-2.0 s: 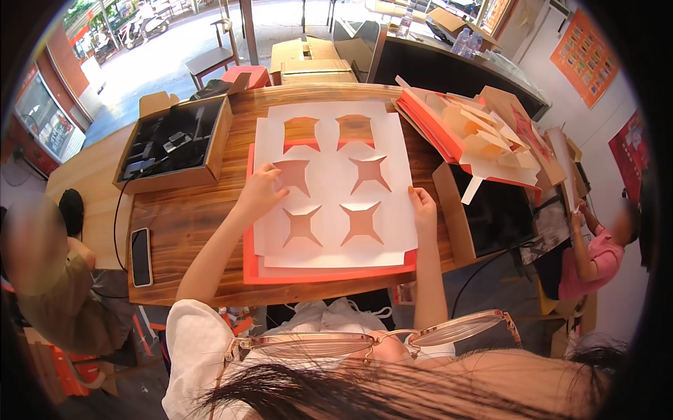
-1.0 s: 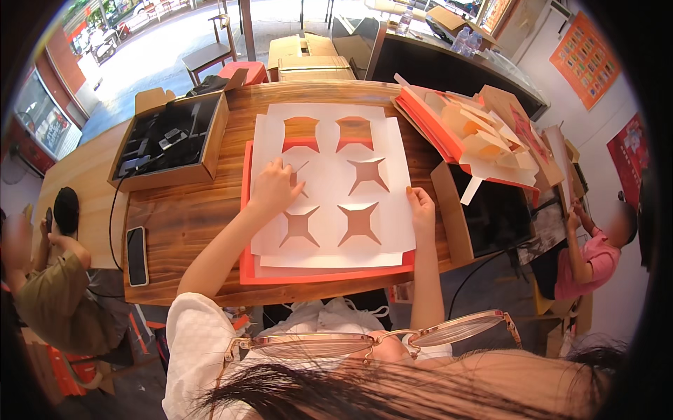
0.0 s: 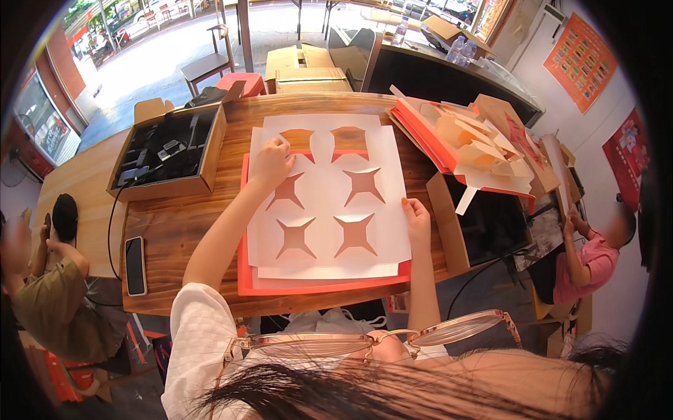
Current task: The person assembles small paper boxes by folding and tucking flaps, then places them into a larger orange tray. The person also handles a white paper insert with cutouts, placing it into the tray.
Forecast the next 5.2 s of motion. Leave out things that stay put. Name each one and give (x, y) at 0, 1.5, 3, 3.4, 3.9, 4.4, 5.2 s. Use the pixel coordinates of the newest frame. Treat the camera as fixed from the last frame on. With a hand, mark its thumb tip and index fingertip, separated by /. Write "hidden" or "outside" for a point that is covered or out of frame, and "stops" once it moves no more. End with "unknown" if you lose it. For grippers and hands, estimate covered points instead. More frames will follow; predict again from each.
white paper insert with six cutouts: (327, 193) (324, 194) (323, 194) (321, 193) (330, 188) (464, 108) (485, 124)
left hand: (293, 156)/(287, 151) (341, 158)/(334, 146) (349, 158)/(353, 153) (348, 159)/(353, 150) (267, 122)/(274, 106) (187, 135)/(204, 117) (191, 136)/(206, 121)
right hand: (404, 199)/(400, 205) (400, 199)/(397, 206) (397, 200)/(394, 205) (396, 199)/(393, 204) (402, 198)/(399, 197) (527, 190)/(527, 185) (520, 163)/(520, 153)

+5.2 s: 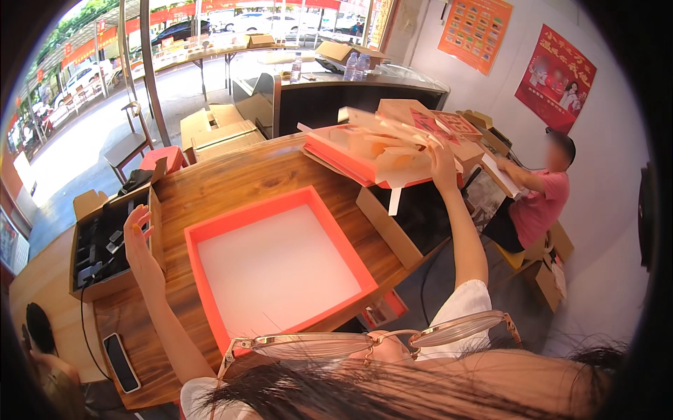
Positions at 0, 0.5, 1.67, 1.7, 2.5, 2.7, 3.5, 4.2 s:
white paper insert with six cutouts: (392, 128) (391, 137) (396, 147) stops
orange cardboard tray with white interior: (278, 267) (278, 267) (264, 270) (264, 268) (239, 226) (229, 219) (217, 187) (215, 206)
left hand: (135, 224)/(144, 207) (145, 223)/(153, 209) (193, 255)/(175, 231) (194, 254)/(176, 230) (160, 229)/(129, 212) (164, 232)/(133, 205) (165, 220)/(159, 215) (167, 255)/(155, 248)
right hand: (434, 149)/(432, 140) (440, 157)/(440, 156) (329, 241)/(331, 208) (332, 240)/(335, 208) (331, 148)/(330, 113) (331, 126)/(332, 92) (269, 268)/(260, 248) (252, 270)/(255, 262)

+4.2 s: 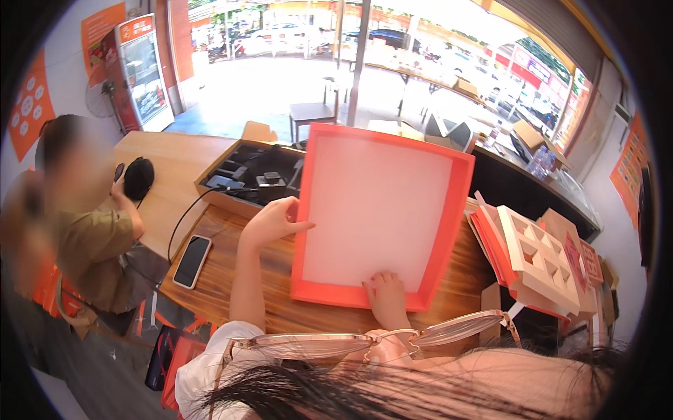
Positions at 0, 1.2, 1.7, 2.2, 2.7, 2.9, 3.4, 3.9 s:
orange cardboard tray with white interior: (376, 215) (390, 217) (399, 216) (398, 214) (402, 215) (407, 212) (392, 205) (319, 167)
left hand: (311, 224)/(302, 211) (323, 233)/(321, 211) (330, 236)/(326, 212) (332, 232)/(325, 213) (337, 234)/(332, 210) (341, 232)/(336, 204) (325, 207)/(321, 187) (247, 177)/(253, 169)
right hand: (365, 284)/(372, 280) (349, 293)/(366, 283) (352, 291)/(371, 283) (351, 293)/(369, 284) (346, 295)/(371, 284) (349, 291)/(374, 281) (360, 288)/(371, 281) (379, 279)/(383, 282)

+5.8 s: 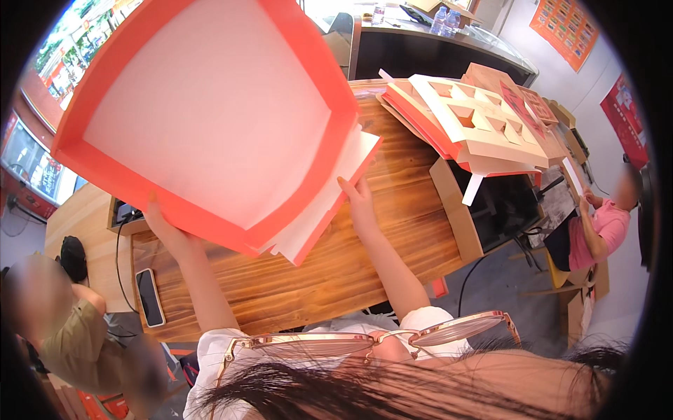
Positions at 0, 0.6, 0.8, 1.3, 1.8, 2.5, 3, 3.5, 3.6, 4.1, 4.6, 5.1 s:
orange cardboard tray with white interior: (216, 115) (216, 125) (216, 127) (248, 131) (214, 120) (212, 115) (198, 98) (285, 50) (305, 57) (335, 135) (294, 143) (249, 100)
left hand: (152, 196)/(157, 181) (138, 188)/(148, 172) (137, 189)/(148, 172) (175, 173)/(187, 159) (157, 179)/(162, 164) (170, 180)/(175, 164) (204, 179)/(197, 164) (179, 198)/(172, 173) (149, 191)/(141, 173) (200, 181)/(179, 152) (216, 188)/(215, 162) (191, 188)/(178, 160)
right hand: (341, 178)/(345, 165) (371, 171)/(351, 161) (369, 170)/(351, 159) (381, 168)/(361, 156) (348, 174)/(351, 164) (381, 164)/(358, 156) (275, 189)/(258, 179) (379, 127)/(370, 115) (400, 126)/(393, 113) (453, 140)/(439, 126) (441, 132)/(443, 117) (303, 212)/(307, 188)

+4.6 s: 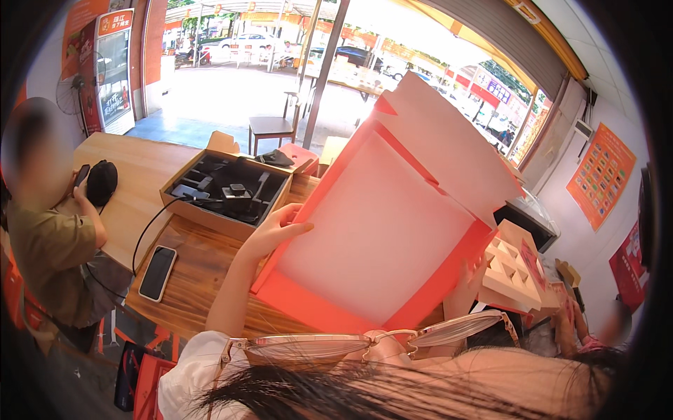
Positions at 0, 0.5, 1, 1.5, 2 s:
orange cardboard tray with white interior: (376, 229) (365, 184) (351, 174) (319, 163) (318, 165)
left hand: (310, 228)/(311, 211) (299, 215)/(294, 190) (276, 197)/(271, 181) (233, 181)/(245, 174) (230, 182)/(242, 175)
right hand: (469, 260)/(473, 251) (352, 282)/(362, 266) (360, 284)/(367, 281) (374, 285)/(381, 282) (393, 282)/(399, 275)

